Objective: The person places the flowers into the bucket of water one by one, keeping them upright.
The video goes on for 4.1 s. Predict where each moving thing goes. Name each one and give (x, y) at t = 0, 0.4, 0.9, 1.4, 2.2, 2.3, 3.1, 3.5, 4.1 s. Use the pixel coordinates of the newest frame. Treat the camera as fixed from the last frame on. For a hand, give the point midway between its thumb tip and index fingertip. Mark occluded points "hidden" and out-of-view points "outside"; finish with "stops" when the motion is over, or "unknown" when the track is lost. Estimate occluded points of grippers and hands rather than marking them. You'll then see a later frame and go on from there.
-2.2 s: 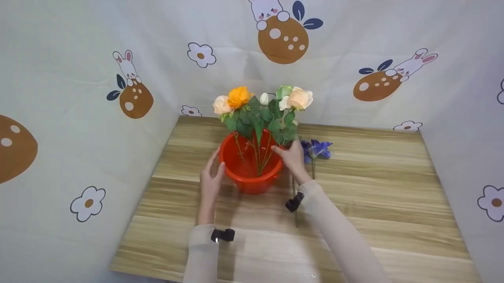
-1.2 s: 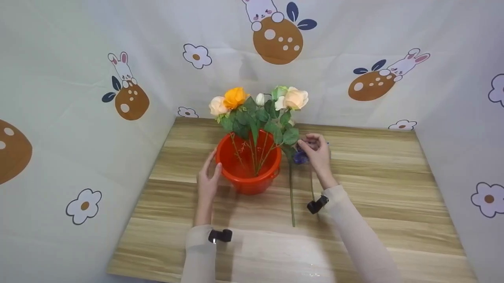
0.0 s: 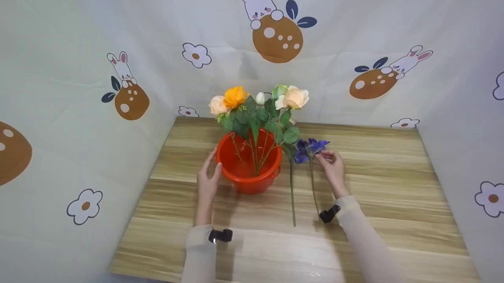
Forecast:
blue-purple iris: (310, 150) (310, 150) (310, 150) (311, 149) (320, 143) (322, 140) (333, 126) (337, 120) (336, 112)
right hand: (316, 156) (314, 162) (309, 166) (309, 166) (316, 161) (317, 160) (326, 148) (330, 142) (330, 134)

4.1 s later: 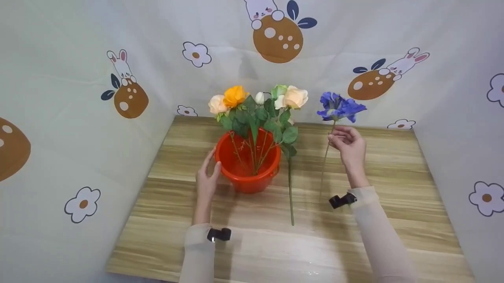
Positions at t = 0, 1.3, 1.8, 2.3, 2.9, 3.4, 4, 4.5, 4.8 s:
blue-purple iris: (339, 109) (321, 79) (306, 90) (294, 112) (289, 120) (288, 131) stops
right hand: (328, 134) (304, 106) (289, 116) (283, 131) (278, 137) (278, 143) (293, 155) (293, 161) (290, 163)

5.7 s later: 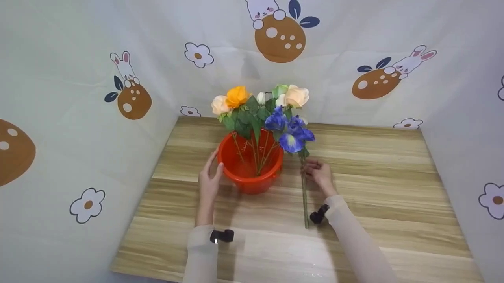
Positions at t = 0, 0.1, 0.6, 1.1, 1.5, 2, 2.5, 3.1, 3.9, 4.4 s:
pale peach rose with long stem: (303, 167) (306, 167) (319, 166) (331, 160) (344, 140) (348, 112) (329, 97) (306, 104) (285, 128) (287, 130)
right hand: (303, 166) (306, 167) (318, 164) (329, 159) (341, 145) (343, 120) (323, 110) (299, 119) (280, 141) (280, 143)

